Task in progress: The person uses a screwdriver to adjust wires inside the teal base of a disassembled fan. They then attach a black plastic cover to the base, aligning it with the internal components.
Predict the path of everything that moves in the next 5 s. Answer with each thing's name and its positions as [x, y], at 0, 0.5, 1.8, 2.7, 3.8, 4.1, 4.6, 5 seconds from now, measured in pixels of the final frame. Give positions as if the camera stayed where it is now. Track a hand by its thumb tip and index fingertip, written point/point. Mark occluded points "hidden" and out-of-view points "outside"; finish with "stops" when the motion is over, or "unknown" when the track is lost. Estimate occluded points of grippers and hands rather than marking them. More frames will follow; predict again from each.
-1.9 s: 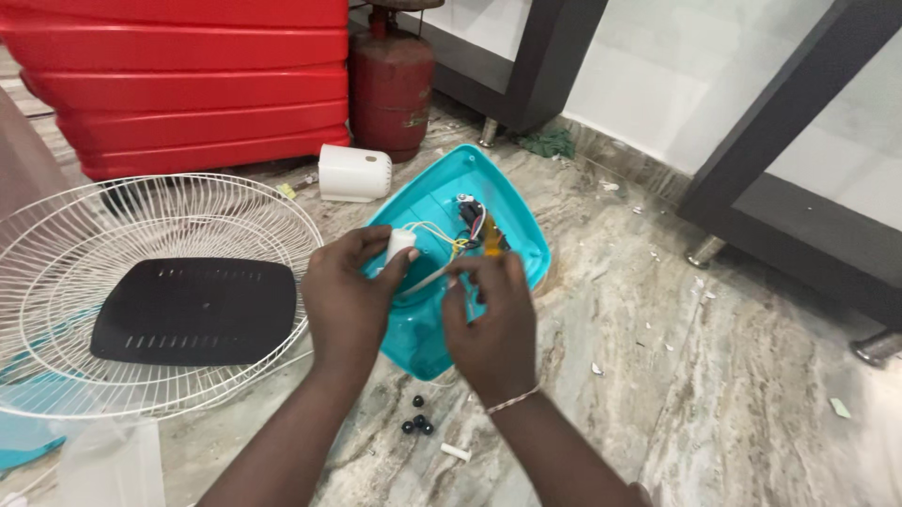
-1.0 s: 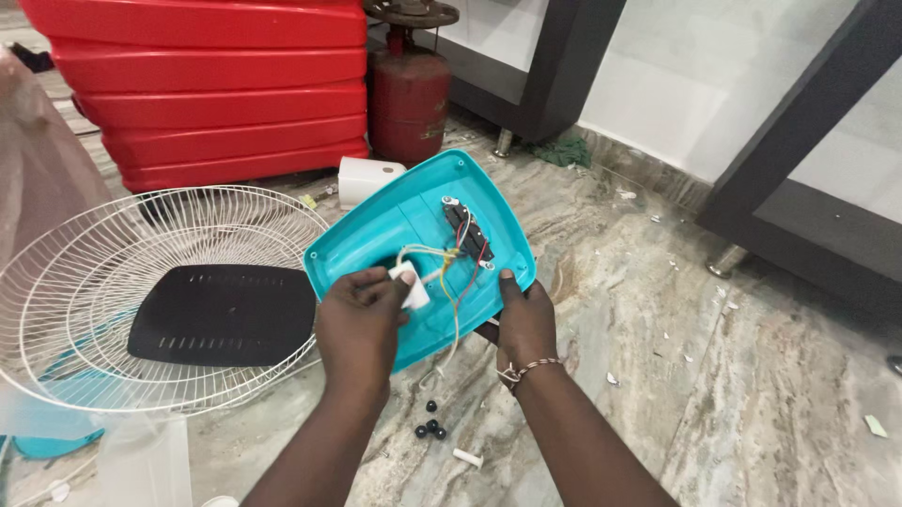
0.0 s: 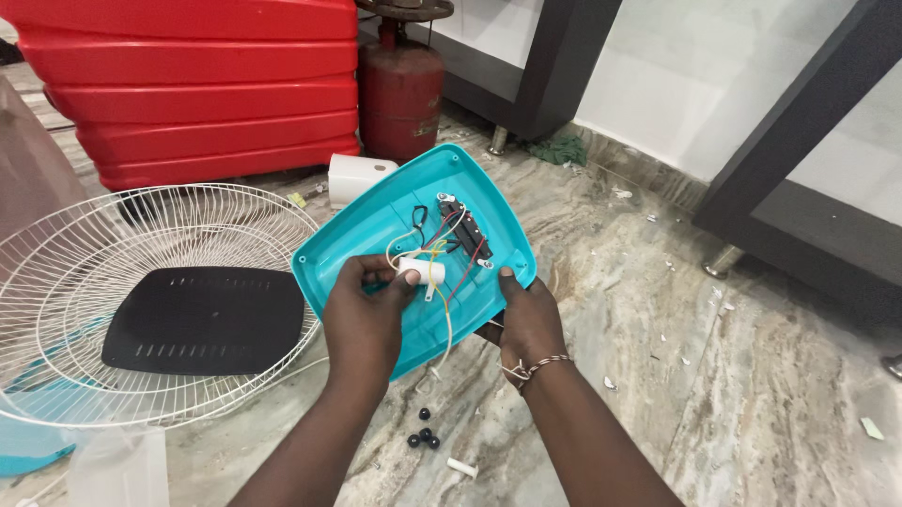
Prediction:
teal fan base: [416, 256] [412, 255] [394, 237] [389, 224] [392, 233] [391, 233] stops
yellow screwdriver: hidden hidden [398, 440] hidden [411, 291] [402, 320] [467, 268] [459, 233]
white cylindrical capacitor: [421, 272] [410, 266] [409, 250] [401, 234] [405, 245] [406, 243] [408, 247] [405, 252]
left hand: [414, 277]/[395, 269] [402, 265]/[382, 266] [399, 247]/[383, 249] [390, 235]/[381, 236] [389, 242]/[383, 244] [389, 242]/[385, 244] [395, 244]/[387, 244] [392, 249]/[387, 248]
right hand: [506, 267]/[494, 265] [504, 266]/[490, 263] [390, 495]/[387, 484] [463, 342]/[468, 352] [395, 336]/[398, 333] [414, 349]/[412, 349] [427, 297]/[423, 284] [433, 258]/[430, 249]

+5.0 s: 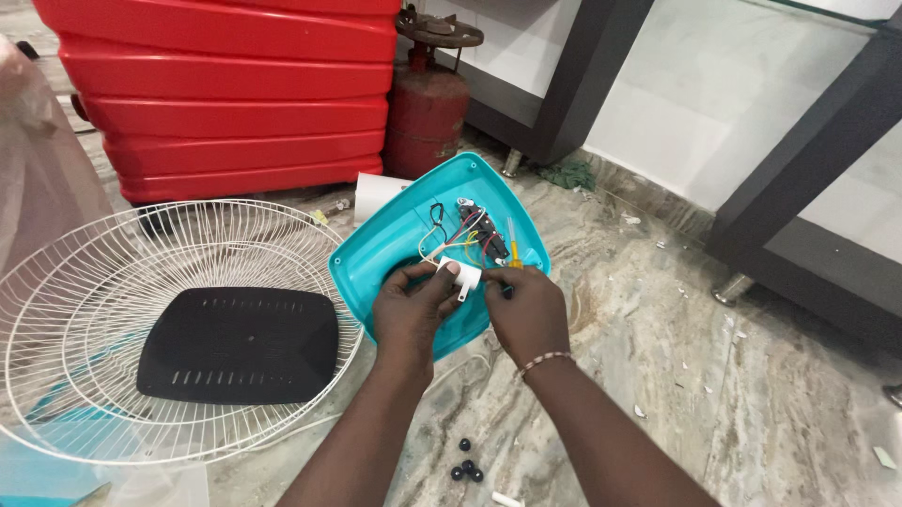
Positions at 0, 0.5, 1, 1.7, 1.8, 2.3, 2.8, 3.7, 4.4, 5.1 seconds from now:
yellow screwdriver: [514, 255] [522, 262] [520, 264] [567, 269] [584, 310] hidden hidden hidden hidden [584, 250]
white cylindrical capacitor: [459, 273] [461, 271] [459, 269] [449, 262] [449, 263] [448, 260] [467, 256] [460, 252] [473, 258] [476, 280]
left hand: [449, 269]/[440, 268] [432, 272]/[442, 272] [452, 286]/[447, 262] [459, 284]/[441, 256] [458, 286]/[442, 258] [459, 283]/[442, 258] [465, 285]/[446, 237] [465, 278]/[431, 239] [455, 280]/[450, 262] [436, 277]/[444, 264]
right hand: [489, 280]/[484, 270] [485, 282]/[484, 278] [482, 281]/[478, 264] [536, 291]/[520, 293] [557, 309]/[537, 302] [501, 287]/[496, 302] [519, 277]/[510, 291] [516, 286]/[519, 302] [512, 282]/[515, 296] [527, 275]/[530, 264]

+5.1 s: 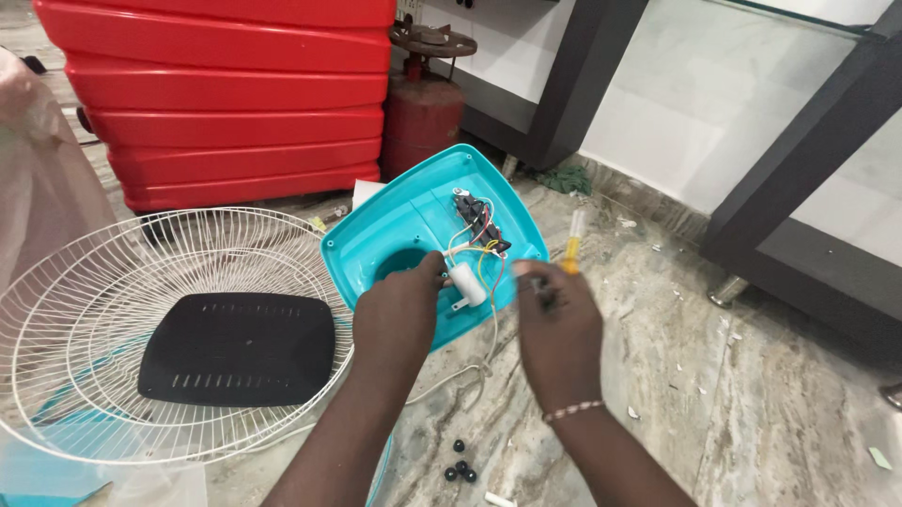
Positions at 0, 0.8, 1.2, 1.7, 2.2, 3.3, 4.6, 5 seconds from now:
teal fan base: [434, 249] [439, 251] [432, 245] [434, 247] [429, 251] [460, 304] [473, 310] [477, 332]
yellow screwdriver: [572, 253] [502, 246] [507, 241] [506, 241] [503, 244] [516, 308] [540, 326] [546, 356]
white cylindrical capacitor: [468, 284] [459, 257] [452, 250] [454, 251] [450, 254] [475, 310] [485, 316] [489, 338]
left hand: [429, 282]/[437, 269] [430, 286]/[436, 278] [434, 281]/[435, 280] [440, 282]/[436, 269] [441, 284]/[431, 283] [479, 343]/[472, 333] [488, 350]/[480, 342] [496, 367]/[491, 356]
right hand: [517, 279]/[520, 268] [451, 273]/[477, 266] [450, 264]/[474, 264] [451, 266]/[475, 264] [448, 265]/[471, 259] [490, 343]/[491, 309] [493, 342]/[494, 335] [495, 358]/[497, 352]

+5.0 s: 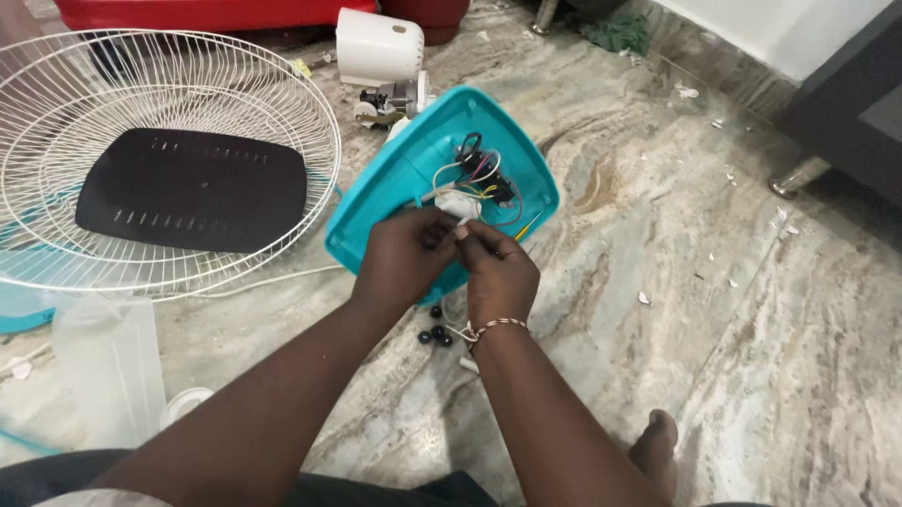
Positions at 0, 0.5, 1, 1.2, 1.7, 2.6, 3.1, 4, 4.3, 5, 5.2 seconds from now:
teal fan base: [444, 197] [444, 215] [448, 214] [448, 212] [448, 212] [451, 222] [454, 214] [449, 213] [447, 210] [421, 159] [406, 136]
yellow screwdriver: [523, 232] hidden hidden hidden hidden [523, 250] [520, 250] [520, 244] [518, 242] [428, 284] [419, 259]
white cylindrical capacitor: [458, 206] [457, 228] [455, 239] [457, 237] [460, 232] [459, 228] [458, 229] [453, 226] [451, 225] [427, 169] [416, 145]
left hand: [459, 238]/[456, 226] [456, 258]/[457, 260] [454, 268]/[453, 269] [452, 266]/[455, 268] [444, 266]/[452, 267] [440, 252]/[440, 238] [453, 254]/[453, 244] [457, 252]/[464, 249] [450, 246]/[457, 246] [424, 194]/[434, 194] [411, 172]/[424, 169]
right hand: [462, 230]/[468, 223] [469, 256]/[476, 247] [464, 270]/[473, 259] [459, 265]/[468, 254] [466, 258]/[462, 255] [466, 252]/[468, 246] [465, 255]/[464, 252] [461, 249]/[465, 245] [457, 249]/[461, 242] [423, 319]/[429, 273] [419, 280]/[417, 237]

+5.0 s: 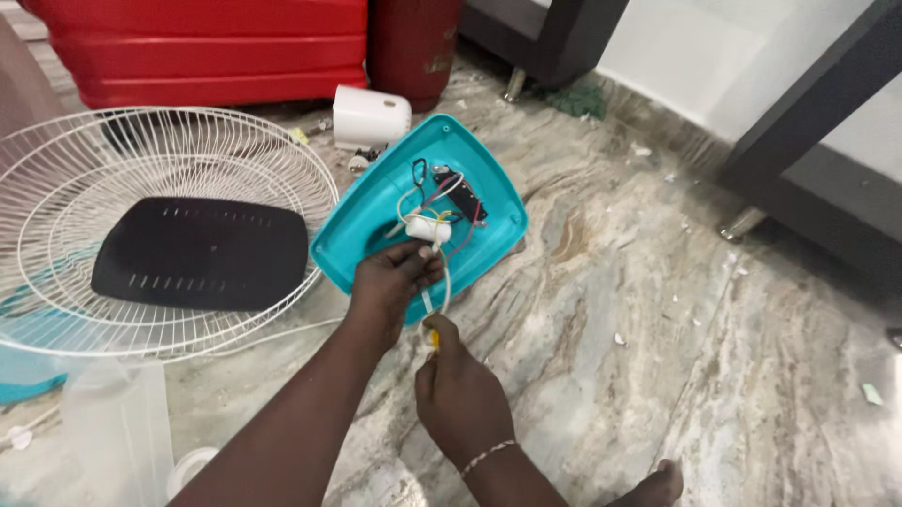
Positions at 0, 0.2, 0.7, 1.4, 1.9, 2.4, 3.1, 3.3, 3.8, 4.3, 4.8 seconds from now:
teal fan base: [421, 221] [408, 203] [400, 183] [398, 182] [401, 179] [398, 184] stops
yellow screwdriver: [434, 332] [428, 311] [433, 233] [433, 235] [428, 238] [413, 223] hidden hidden hidden hidden hidden
white cylindrical capacitor: [427, 230] [417, 210] [409, 188] stops
left hand: [425, 252]/[433, 251] [414, 234]/[424, 230] [402, 212]/[413, 211] [401, 210]/[410, 210] [401, 210]/[412, 208] [397, 210]/[408, 213] [365, 197]/[406, 208] [365, 197]/[406, 210] [371, 195]/[408, 211] [370, 208]/[408, 210] [368, 203]/[406, 215]
right hand: [431, 365]/[434, 323] [429, 330]/[426, 292] [420, 239]/[432, 220] [419, 238]/[433, 225] [417, 243]/[436, 217] [424, 228]/[438, 225] [418, 218]/[431, 215] [412, 227]/[426, 212] [396, 221]/[404, 213] [388, 226]/[388, 212] [415, 230]/[419, 227]

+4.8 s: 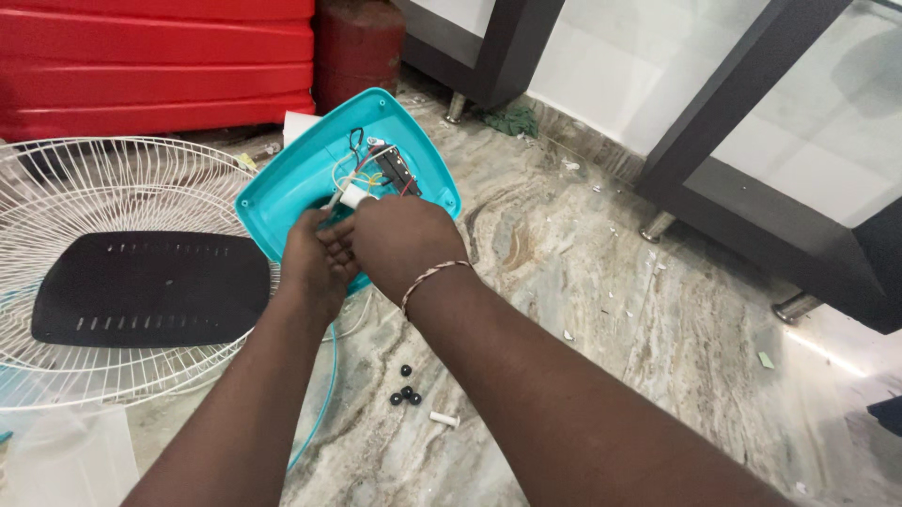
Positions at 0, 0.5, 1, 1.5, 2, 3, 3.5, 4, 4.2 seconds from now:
right hand: [374, 230]/[377, 229] [383, 236]/[393, 213] [384, 226]/[399, 221] [373, 235]/[386, 220] [380, 242]/[394, 223] [366, 245]/[375, 225] [380, 225]/[382, 220] [378, 227]/[385, 218] [375, 229]/[388, 230]

